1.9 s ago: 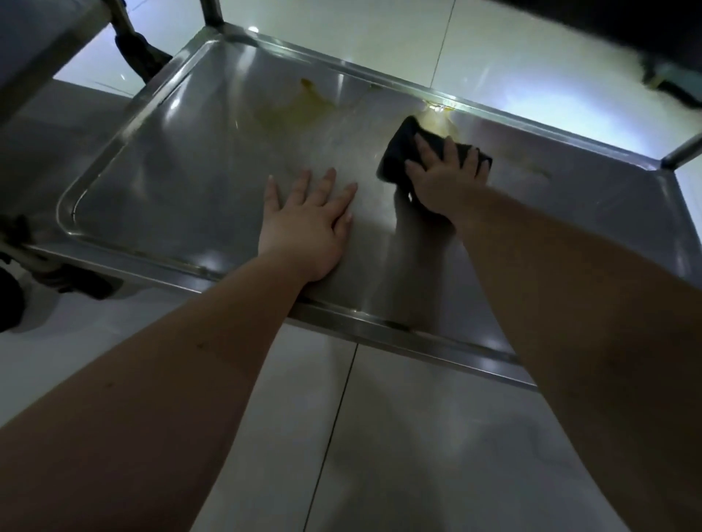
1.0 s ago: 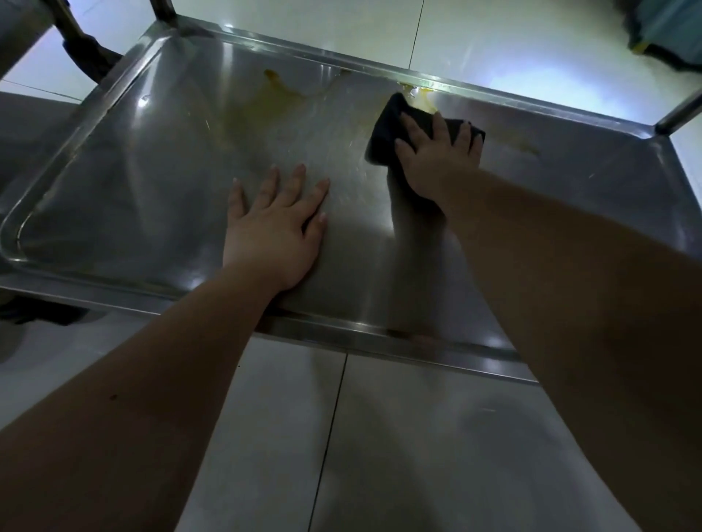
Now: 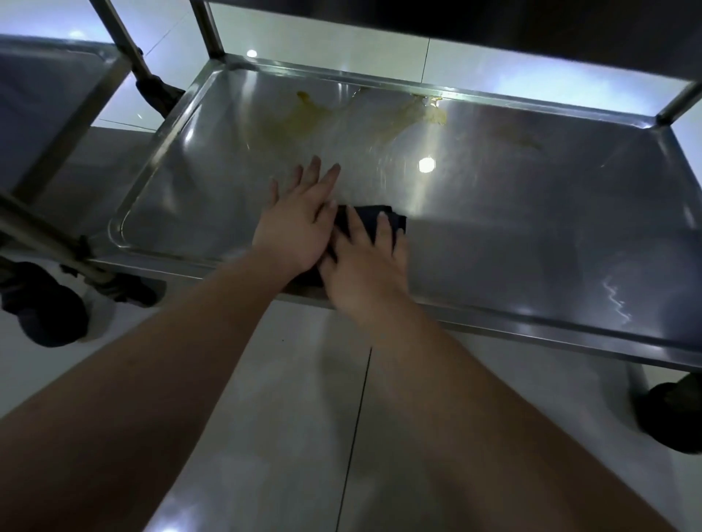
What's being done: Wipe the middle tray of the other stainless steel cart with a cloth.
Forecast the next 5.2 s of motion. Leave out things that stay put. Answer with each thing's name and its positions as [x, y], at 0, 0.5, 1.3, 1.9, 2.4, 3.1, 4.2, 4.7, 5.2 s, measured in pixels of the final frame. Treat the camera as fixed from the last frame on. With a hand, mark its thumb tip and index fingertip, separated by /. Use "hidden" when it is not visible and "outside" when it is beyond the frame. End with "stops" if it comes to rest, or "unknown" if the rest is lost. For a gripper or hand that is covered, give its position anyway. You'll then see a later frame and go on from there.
dark folded cloth: [351, 248] [333, 257] [325, 253] [372, 164] [272, 249] [240, 209] [190, 251] [214, 172] [204, 198]
left hand: [331, 199]/[335, 162] [382, 250]/[374, 215] [371, 256]/[370, 220] [413, 158]/[410, 137] [318, 241]/[317, 205] [285, 200]/[281, 168] [235, 232]/[221, 197] [253, 162]/[245, 136] [248, 177]/[239, 148]
right hand: [338, 240]/[343, 204] [406, 233]/[409, 202] [409, 233]/[420, 202] [410, 233]/[420, 203] [382, 225]/[391, 197] [333, 221]/[340, 190] [303, 213]/[310, 182] stops

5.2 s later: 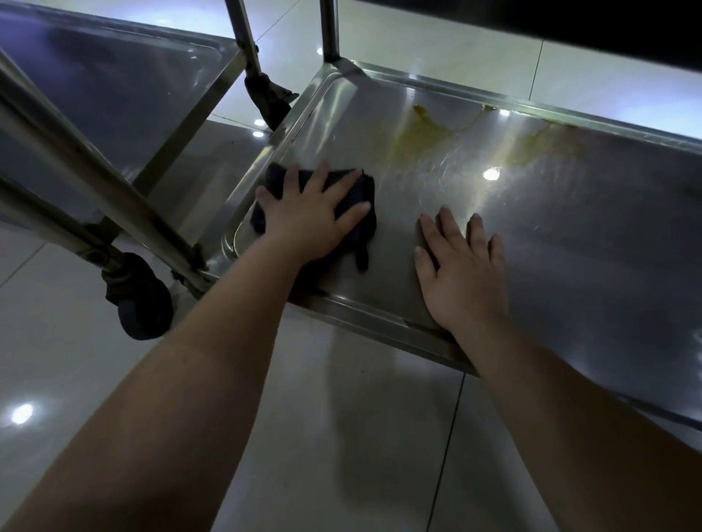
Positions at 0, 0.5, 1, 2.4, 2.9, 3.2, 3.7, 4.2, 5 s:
dark folded cloth: [315, 213] [325, 265] [343, 162] [381, 159] [478, 182] [379, 163] [296, 239] [374, 279] [322, 265]
left hand: [367, 198]/[357, 164] [378, 276]/[373, 232] [397, 155]/[383, 129] [417, 158]/[408, 133] [526, 191]/[519, 165] [415, 163]/[405, 137] [334, 242]/[333, 202] [429, 288]/[427, 243] [366, 270]/[371, 223]
right hand: [421, 247]/[429, 211] [422, 247]/[428, 211] [418, 248]/[425, 211] [489, 256]/[513, 217] [496, 256]/[534, 228] [498, 255]/[545, 227] [478, 268]/[494, 225] [487, 303]/[503, 256] [587, 313]/[582, 266]

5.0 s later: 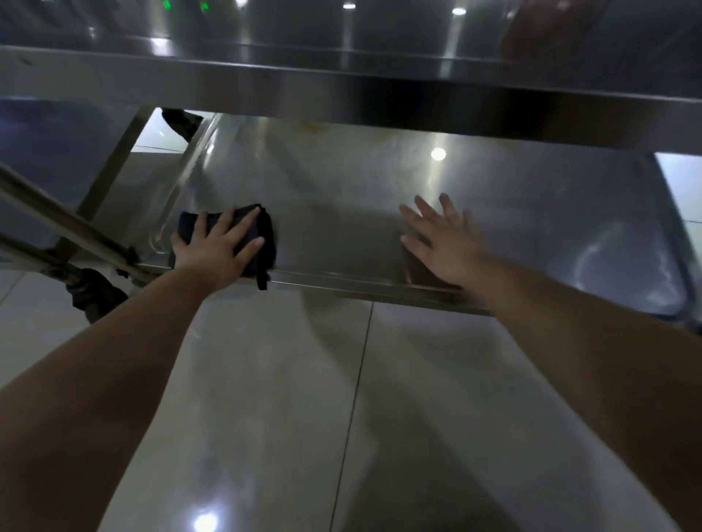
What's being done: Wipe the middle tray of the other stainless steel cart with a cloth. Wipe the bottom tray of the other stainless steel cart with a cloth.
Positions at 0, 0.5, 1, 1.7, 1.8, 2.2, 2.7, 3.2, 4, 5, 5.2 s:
dark folded cloth: [225, 242] [418, 254] [561, 272] [618, 284] [630, 286] outside hidden hidden hidden hidden hidden
left hand: [260, 241]/[257, 206] [459, 253]/[447, 218] [626, 276]/[603, 238] [599, 274]/[612, 241] [620, 282]/[636, 239] outside unknown
right hand: [413, 238]/[412, 207] [525, 250]/[526, 222] [652, 246]/[646, 223] [634, 278]/[638, 262] [644, 278]/[646, 263] outside unknown

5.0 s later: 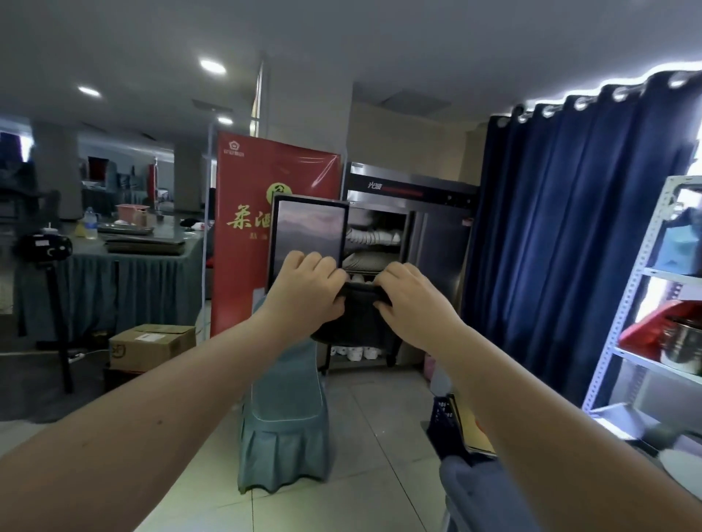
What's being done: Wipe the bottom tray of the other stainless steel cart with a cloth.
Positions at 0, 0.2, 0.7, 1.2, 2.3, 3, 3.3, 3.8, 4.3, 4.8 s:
dark folded cloth: [358, 313] [339, 277] [262, 239] [164, 230] outside outside outside outside outside outside
left hand: [333, 292]/[324, 285] [318, 266]/[310, 259] [248, 231]/[241, 225] [145, 223]/[139, 217] outside outside outside outside outside outside
right hand: [376, 295]/[375, 284] [352, 262]/[351, 253] [272, 229]/[270, 224] [168, 219]/[166, 213] outside outside outside outside outside outside

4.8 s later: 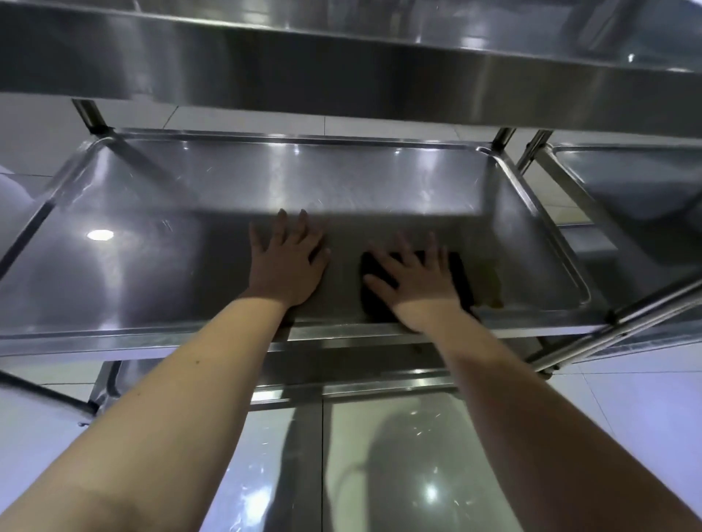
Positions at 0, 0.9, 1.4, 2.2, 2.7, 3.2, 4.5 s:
dark folded cloth: [416, 286] [427, 229] [511, 237] [467, 274] [466, 287] [505, 288] [442, 290]
left hand: [325, 251]/[321, 222] [325, 249]/[320, 218] [331, 252]/[324, 221] [375, 258]/[372, 228] stops
right hand: [375, 270]/[382, 237] [393, 210]/[397, 197] [470, 219]/[480, 199] [425, 269]/[425, 240] [427, 286]/[426, 254] [450, 286]/[449, 254] [404, 297]/[402, 261]

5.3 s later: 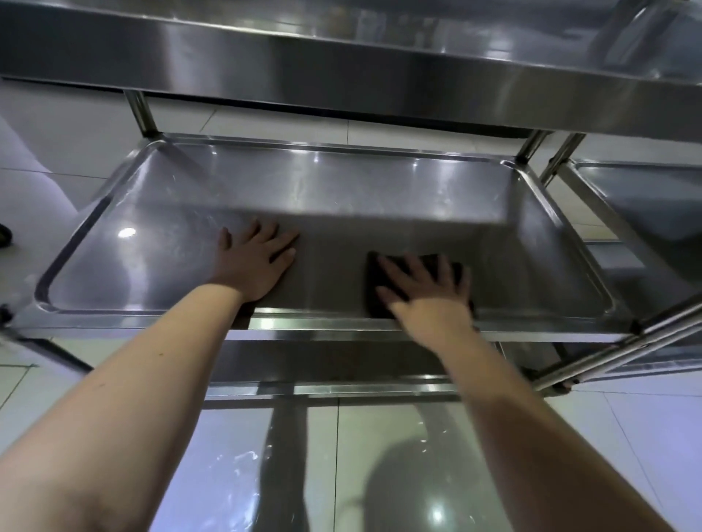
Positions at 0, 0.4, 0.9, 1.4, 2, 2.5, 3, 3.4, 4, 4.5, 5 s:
dark folded cloth: [418, 286] [379, 282] [315, 276] [284, 228] [177, 284] [132, 269] [92, 283] [88, 282] [144, 281] [375, 288] [404, 285]
left hand: [289, 248]/[293, 227] [278, 233]/[283, 208] [343, 268]/[345, 241] [317, 218]/[308, 196] [214, 279]/[209, 244] [173, 250]/[163, 222] [138, 278]/[138, 243] [135, 282]/[133, 246] [189, 280]/[183, 246] [419, 295]/[404, 260] [386, 261]/[389, 245]
right hand: [382, 288]/[386, 255] [337, 272]/[353, 243] [367, 256]/[362, 237] [336, 267]/[343, 237] [325, 258]/[333, 235] [220, 271]/[231, 236] [219, 270]/[230, 235] [295, 266]/[302, 232] [341, 265]/[338, 240] [431, 247]/[423, 232] [414, 270]/[413, 252]

